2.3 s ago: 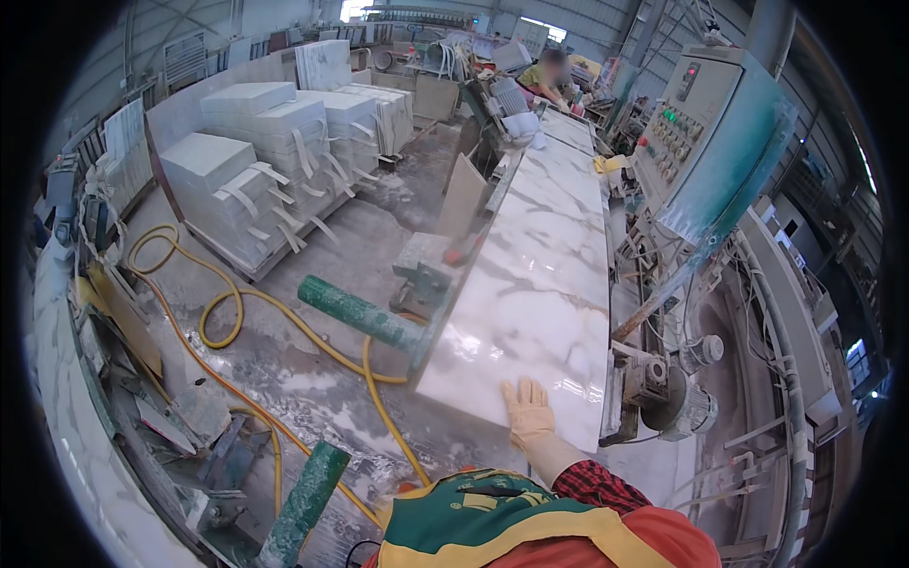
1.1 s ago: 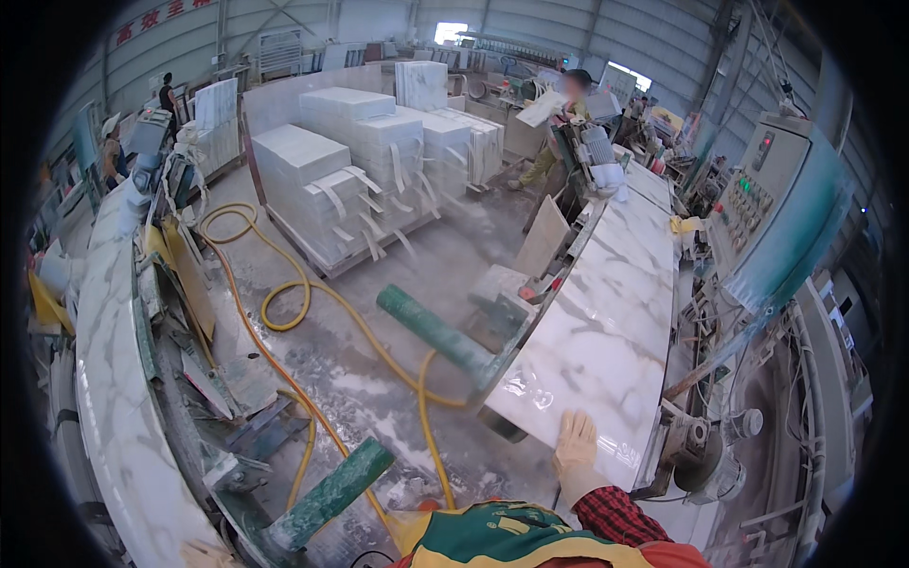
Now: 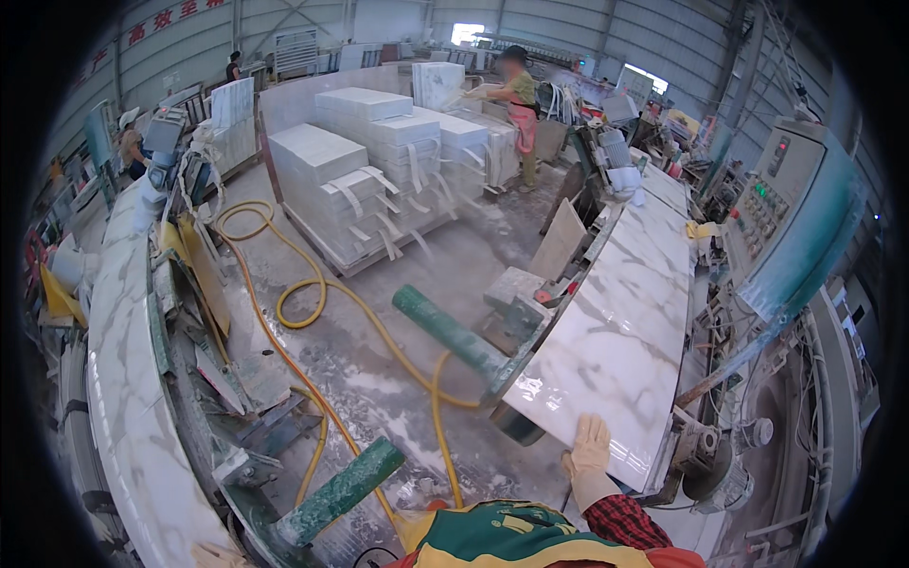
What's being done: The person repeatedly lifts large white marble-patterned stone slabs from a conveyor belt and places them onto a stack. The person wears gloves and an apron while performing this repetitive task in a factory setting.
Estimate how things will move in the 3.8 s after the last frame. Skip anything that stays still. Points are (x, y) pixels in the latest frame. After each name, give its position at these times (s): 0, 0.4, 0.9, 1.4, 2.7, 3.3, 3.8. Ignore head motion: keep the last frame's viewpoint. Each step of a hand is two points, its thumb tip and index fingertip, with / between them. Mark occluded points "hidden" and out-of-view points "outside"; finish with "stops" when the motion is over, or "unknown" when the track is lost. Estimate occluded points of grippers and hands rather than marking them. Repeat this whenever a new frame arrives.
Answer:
white marble-patterned slab: (170, 511) (170, 513) (166, 510) (168, 508) (183, 530) (192, 527) (180, 537)
left hand: (209, 543)/(199, 544) (211, 549)/(209, 552) (226, 551)/(218, 546) (208, 549)/(197, 542) (227, 534)/(208, 525) (209, 562)/(197, 544) (181, 556)/(162, 537)

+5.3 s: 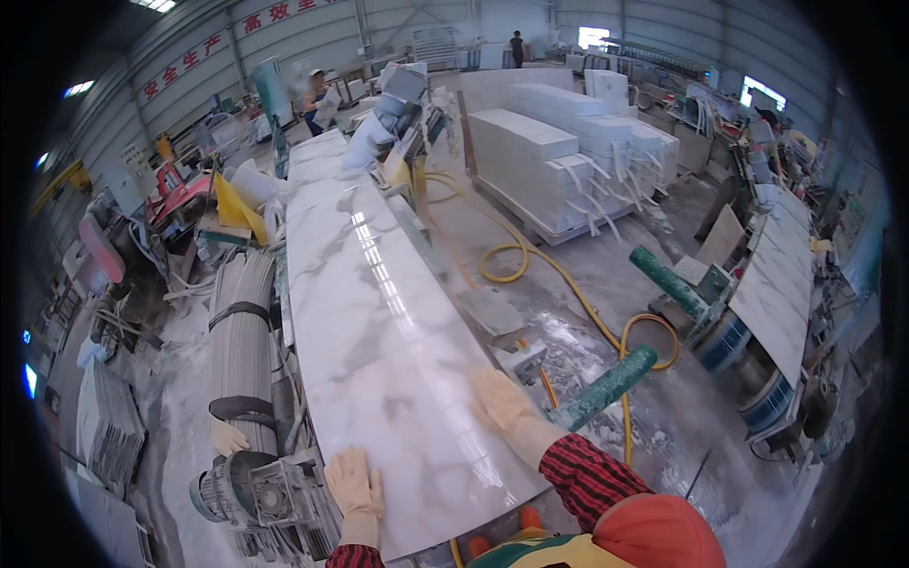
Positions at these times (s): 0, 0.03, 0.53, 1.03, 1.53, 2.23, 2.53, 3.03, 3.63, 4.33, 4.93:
white marble-patterned slab: (419, 440) (418, 439) (423, 443) (425, 446) (442, 450) (449, 450) (448, 456) stops
left hand: (376, 473)/(359, 452) (377, 472)/(359, 452) (379, 470)/(361, 449) (376, 447)/(360, 426) (372, 444)/(357, 423) (370, 450)/(356, 431) (371, 453)/(358, 434) (373, 456)/(359, 436) (374, 461)/(360, 441) (376, 467)/(361, 447) (379, 474)/(363, 453)
right hand: (473, 402)/(474, 376) (478, 409)/(478, 382) (528, 478)/(530, 452) (544, 501)/(548, 475) (561, 515)/(563, 490) (523, 501)/(523, 517) (523, 505)/(531, 518) (525, 508)/(535, 522) (526, 512)/(536, 524) (530, 517)/(537, 525) (534, 519)/(537, 529)

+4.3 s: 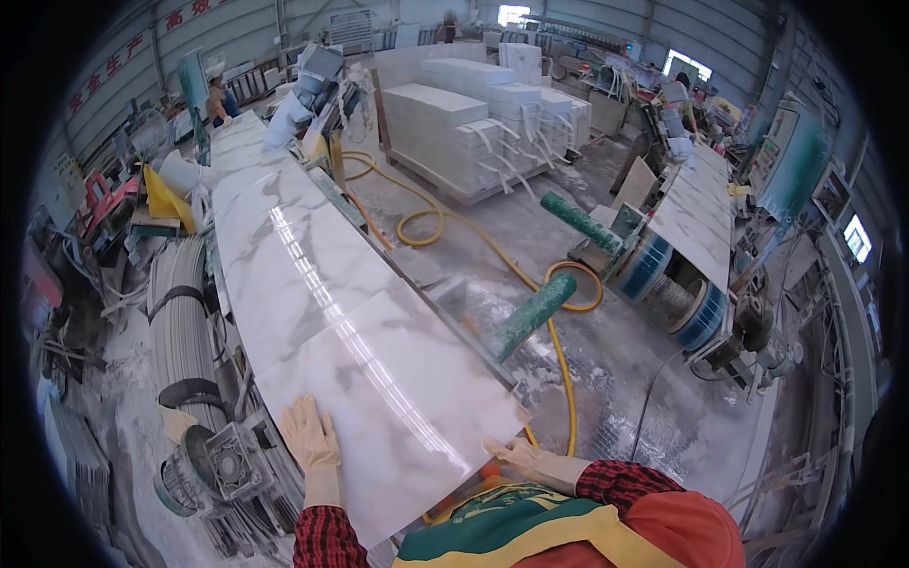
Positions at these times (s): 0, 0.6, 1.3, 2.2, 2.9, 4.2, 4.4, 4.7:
white marble-patterned slab: (395, 400) (394, 399) (383, 405) (398, 404) (588, 288) (665, 302) stops
left hand: (325, 418)/(307, 400) (328, 423)/(310, 403) (330, 423)/(310, 397) (293, 352)/(271, 363) (458, 308)/(452, 325) (612, 274)/(596, 287) (617, 269)/(600, 280) (622, 264)/(606, 276)
right hand: (484, 446)/(494, 457) (489, 449)/(495, 463) (491, 458)/(499, 469) (482, 459)/(467, 452) (674, 310)/(672, 304) (706, 354)/(705, 348) (704, 353)/(698, 364) (707, 346)/(701, 356)

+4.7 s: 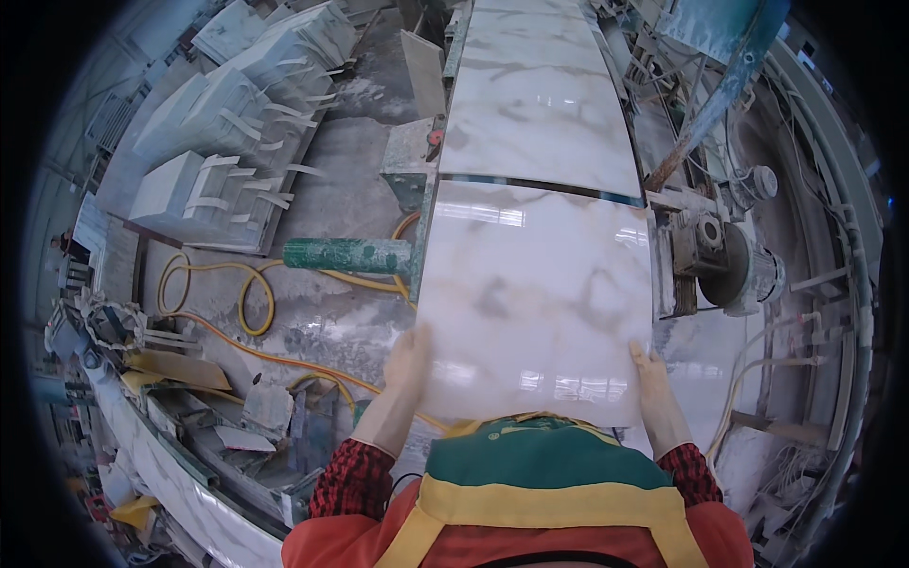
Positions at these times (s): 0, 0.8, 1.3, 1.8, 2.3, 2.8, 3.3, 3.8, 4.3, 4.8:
white marble-patterned slab: (535, 301) (543, 279) (554, 263) (561, 250) (551, 237) (535, 231) (518, 246) (523, 275) (510, 290) (507, 310)
left hand: (424, 327)/(420, 334) (421, 309)/(418, 319) (419, 303)/(415, 311) (424, 304)/(417, 314) (433, 294)/(423, 298) (436, 290)/(425, 299) (419, 335)/(424, 338) (439, 333)/(458, 324) (420, 326)/(456, 315) (432, 318)/(467, 316)
right hand: (632, 350)/(630, 345) (629, 323)/(628, 324) (627, 321)/(625, 324) (629, 318)/(630, 323) (599, 288)/(617, 255) (554, 198)/(571, 170) (556, 182)/(573, 155) (523, 229)/(524, 200) (428, 325)/(410, 298) (466, 333)/(450, 306)

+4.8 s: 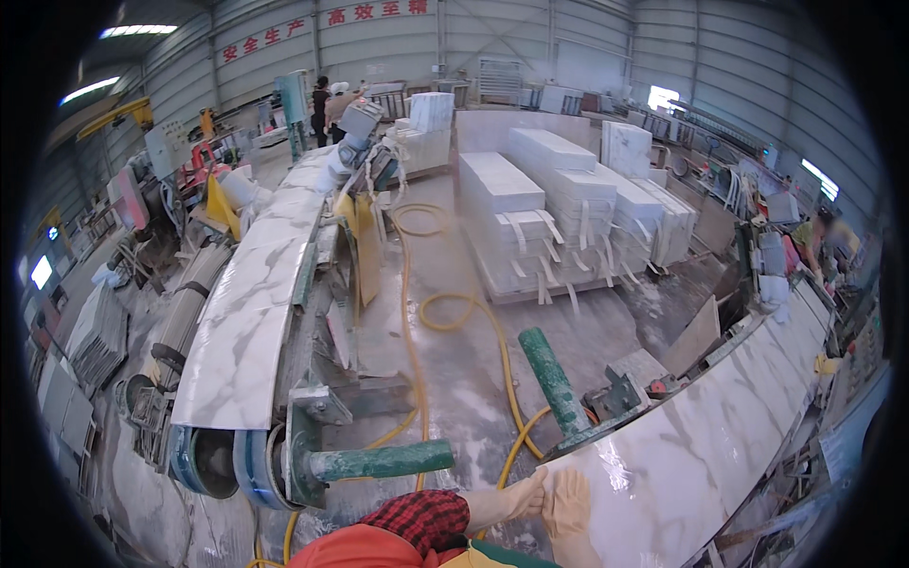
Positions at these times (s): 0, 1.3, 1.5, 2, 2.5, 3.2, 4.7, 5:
white marble-patterned slab: (628, 497) (646, 500) (645, 504) (644, 507) (646, 499) (632, 503) stops
white marble-patterned slab: (227, 386) (227, 386) (227, 386) (227, 386) (227, 386) (232, 394) (248, 412) (248, 415)
left hand: (547, 466)/(554, 490) (557, 475)/(560, 484) (535, 471)/(533, 475) (347, 520)/(352, 520) (344, 548)/(345, 545) (238, 532)/(246, 530) (211, 419)/(206, 399) (207, 423)/(203, 403)
right hand: (549, 495)/(564, 474) (577, 553)/(607, 527) (572, 529)/(589, 497) (580, 526)/(591, 493) (609, 513)/(613, 482) (277, 454)/(279, 426) (279, 407)/(286, 382) (279, 370)/(288, 348)

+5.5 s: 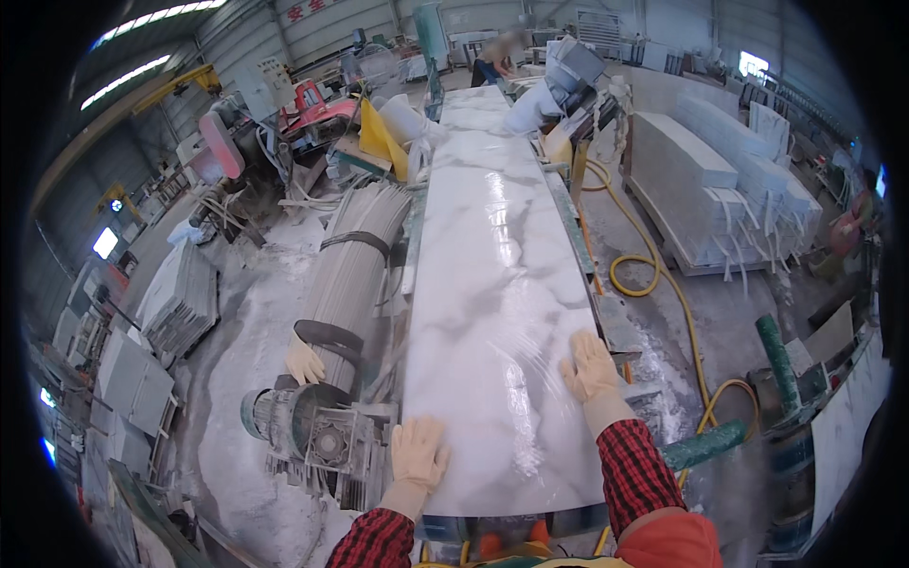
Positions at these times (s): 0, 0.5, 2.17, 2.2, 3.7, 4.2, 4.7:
white marble-patterned slab: (504, 419) (508, 421) (511, 438) (509, 438) (511, 449) (513, 456) (511, 458)
left hand: (448, 448)/(441, 425) (455, 444)/(448, 421) (459, 429)/(455, 409) (458, 428)/(454, 408) (447, 409)/(441, 386) (448, 410)/(441, 389) (450, 417)/(443, 402)
right hand: (565, 364)/(579, 335) (588, 450)/(609, 422) (591, 495)/(608, 472) (592, 494)/(608, 473) (592, 500)/(605, 481) (594, 533)/(604, 517) (596, 534)/(611, 514)

